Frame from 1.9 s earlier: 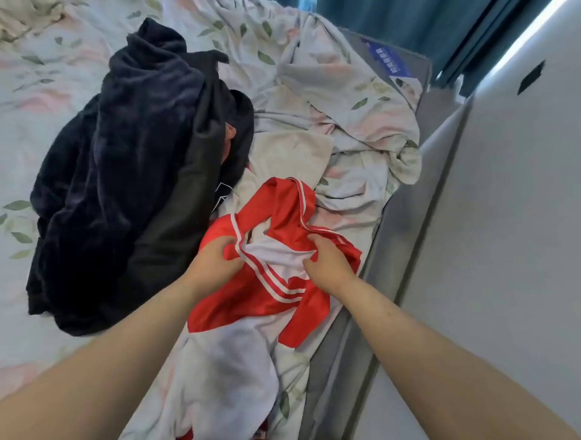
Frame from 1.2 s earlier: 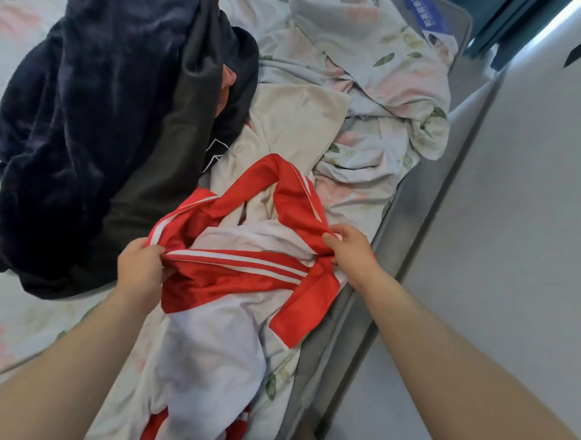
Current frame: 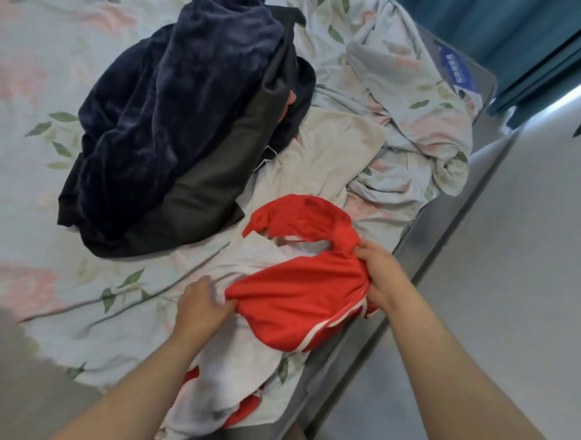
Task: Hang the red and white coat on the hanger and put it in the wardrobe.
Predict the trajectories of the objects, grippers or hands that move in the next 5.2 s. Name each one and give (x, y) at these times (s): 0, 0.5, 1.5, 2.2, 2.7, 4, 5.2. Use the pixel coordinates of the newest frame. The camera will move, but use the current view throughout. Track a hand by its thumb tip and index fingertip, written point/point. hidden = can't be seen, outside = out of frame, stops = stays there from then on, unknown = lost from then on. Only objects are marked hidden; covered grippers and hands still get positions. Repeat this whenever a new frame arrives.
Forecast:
red and white zip-up coat: (268, 304) (252, 293) (264, 289) outside hidden hidden hidden
left hand: (236, 303)/(212, 282) (176, 262)/(179, 274) (249, 222)/(258, 231) unknown
right hand: (347, 255)/(338, 242) (352, 295)/(352, 275) (301, 295)/(307, 251) unknown

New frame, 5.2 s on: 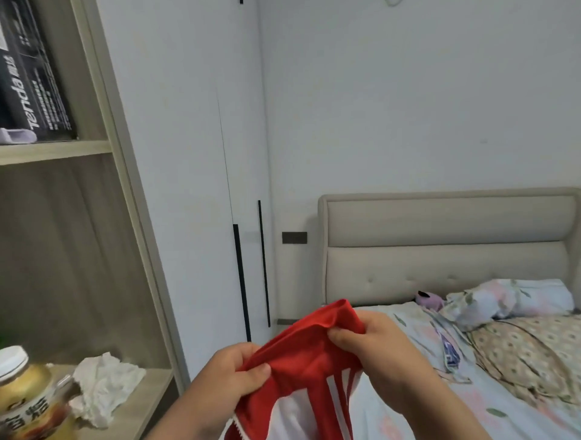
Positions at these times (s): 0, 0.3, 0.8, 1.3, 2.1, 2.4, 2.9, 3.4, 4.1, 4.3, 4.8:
red and white zip-up coat: (300, 381) (262, 339) (247, 296) (247, 263) (271, 262) (279, 263) (287, 262) (278, 262) (264, 261) (260, 258) (251, 251)
white wardrobe door with black handle: (241, 181) (241, 181) (241, 181) (239, 183) (273, 189) (284, 195) (293, 198) (294, 195) (291, 212) stops
left hand: (266, 370)/(270, 371) (240, 302)/(248, 308) (226, 267)/(229, 266) (236, 260)/(240, 261) (259, 249)/(262, 253) (264, 244)/(268, 250) (270, 238)/(272, 244) (265, 237)/(270, 241) (249, 243)/(256, 246) (244, 241)/(250, 244) (239, 244)/(242, 244)
right hand: (329, 333)/(316, 336) (278, 295)/(275, 297) (269, 248)/(264, 251) (237, 234)/(233, 232) (280, 231)/(289, 232) (301, 226)/(306, 223) (320, 218)/(318, 215) (319, 224)/(320, 216) (261, 227)/(261, 224) (250, 228)/(250, 225) (237, 231)/(237, 234)

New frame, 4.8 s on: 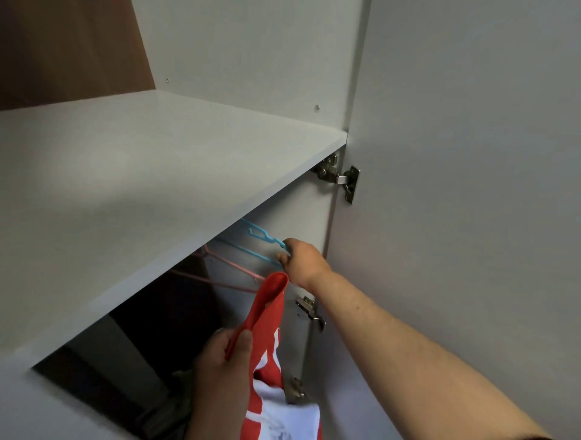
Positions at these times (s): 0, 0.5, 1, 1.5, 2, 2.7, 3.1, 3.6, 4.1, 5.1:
red and white zip-up coat: (266, 372) (259, 363) (278, 432) outside hidden hidden hidden hidden hidden hidden
blue plastic hanger: (254, 239) (271, 227) (310, 315) outside hidden hidden hidden hidden hidden hidden
left hand: (245, 331)/(252, 338) (239, 323)/(244, 329) (264, 357)/(274, 354) outside unknown
right hand: (281, 253)/(282, 255) (301, 236)/(299, 249) (330, 379)/(320, 387) outside unknown

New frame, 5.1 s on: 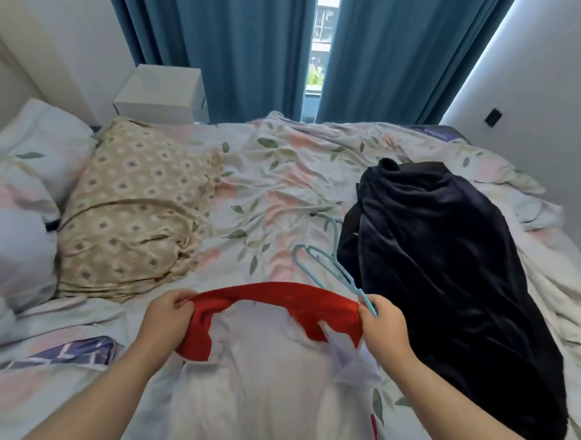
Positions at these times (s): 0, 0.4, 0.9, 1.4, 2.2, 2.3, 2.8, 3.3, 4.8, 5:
red and white zip-up coat: (272, 367) (269, 339) (282, 338) (265, 340) (230, 345) (246, 351) (262, 358) (270, 350) (252, 395) (254, 391)
blue plastic hanger: (331, 268) (318, 259) (333, 243) (301, 312) (268, 313) (254, 312) (258, 314) (278, 301) (254, 307) (254, 307)
left hand: (187, 305)/(201, 298) (210, 278)/(214, 275) (237, 320)/(232, 314) (190, 281)/(205, 290) (174, 303)/(163, 297) (178, 318)/(167, 305) (245, 344)/(248, 344) (254, 336)/(259, 334) outside/(205, 437) outside
right hand: (362, 307)/(354, 308) (338, 295)/(337, 291) (368, 270)/(359, 263) (350, 311)/(339, 307) (312, 313)/(301, 310) (294, 315)/(288, 318) (323, 317)/(331, 326) (315, 280)/(312, 285) (314, 421)/(310, 415) outside

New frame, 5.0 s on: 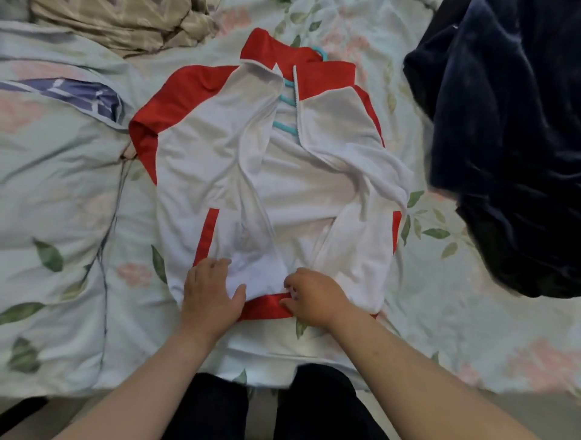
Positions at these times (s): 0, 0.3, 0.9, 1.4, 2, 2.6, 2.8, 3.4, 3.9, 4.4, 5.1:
red and white zip-up coat: (277, 191) (274, 194) (274, 195) (274, 196) (274, 196) (272, 190) (271, 190) (270, 188) (267, 189) (267, 206) (267, 202)
left hand: (241, 289)/(228, 267) (264, 324)/(259, 338) (290, 318)/(300, 318) (288, 308)/(290, 315) (279, 328)/(277, 338) (308, 270)/(265, 233) (307, 272)/(264, 233) (306, 279)/(264, 237) (291, 244)/(283, 251) (272, 283)/(266, 290) (289, 257)/(268, 263)
right hand: (282, 298)/(289, 290) (284, 325)/(296, 313) (301, 314)/(291, 306) (297, 296)/(293, 292) (299, 261)/(295, 257) (300, 245)/(296, 242) (295, 234)/(291, 231) (289, 204)/(286, 204) (294, 226)/(288, 224) (285, 252)/(275, 252) (289, 183)/(280, 182)

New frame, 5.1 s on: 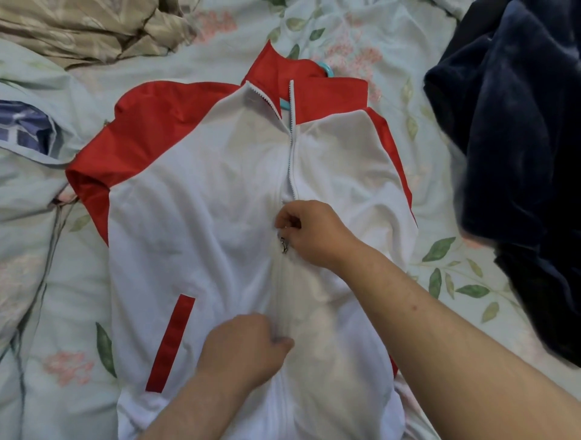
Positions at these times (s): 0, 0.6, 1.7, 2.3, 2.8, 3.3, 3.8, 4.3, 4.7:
red and white zip-up coat: (259, 254) (262, 249) (269, 212) (268, 209) (270, 208) (269, 199) (272, 180) (269, 177) (267, 183)
blue plastic hanger: (285, 104) (285, 104) (285, 104) (285, 104) (285, 104) (285, 104) (302, 94) (317, 85) (316, 78)
left hand: (288, 329)/(260, 339) (299, 256)/(248, 202) (276, 165)/(248, 136) (279, 178)/(245, 137) (270, 176)/(245, 137) (279, 186)/(245, 147) (279, 184)/(246, 143) (277, 189)/(248, 140) (277, 183)/(248, 140)
right hand: (288, 229)/(277, 228) (290, 229)/(278, 230) (293, 169)/(281, 161) (288, 174)/(281, 166) (281, 184)/(289, 177) (291, 119)/(301, 118) (307, 51)/(312, 59) (314, 68)/(317, 76) (329, 62)/(319, 74)

